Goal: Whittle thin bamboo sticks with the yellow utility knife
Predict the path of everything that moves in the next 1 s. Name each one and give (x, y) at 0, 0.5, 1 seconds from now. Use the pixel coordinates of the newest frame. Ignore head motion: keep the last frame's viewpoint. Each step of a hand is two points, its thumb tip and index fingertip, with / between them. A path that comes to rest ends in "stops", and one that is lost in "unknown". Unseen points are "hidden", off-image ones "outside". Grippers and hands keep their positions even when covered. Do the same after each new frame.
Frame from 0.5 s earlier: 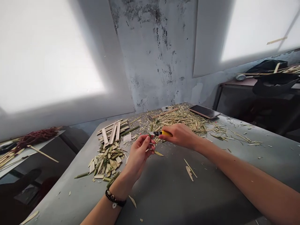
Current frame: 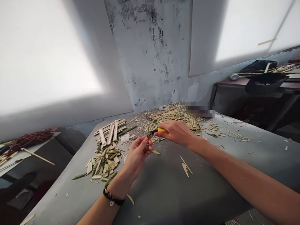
yellow utility knife: (160, 130) (166, 121) (160, 132)
short green bamboo piece: (148, 137) (157, 138) (146, 137)
left hand: (150, 138)/(149, 140) (157, 141)/(156, 144) (149, 136)/(148, 138)
right hand: (155, 133)/(163, 132) (162, 123)/(169, 123) (154, 134)/(161, 133)

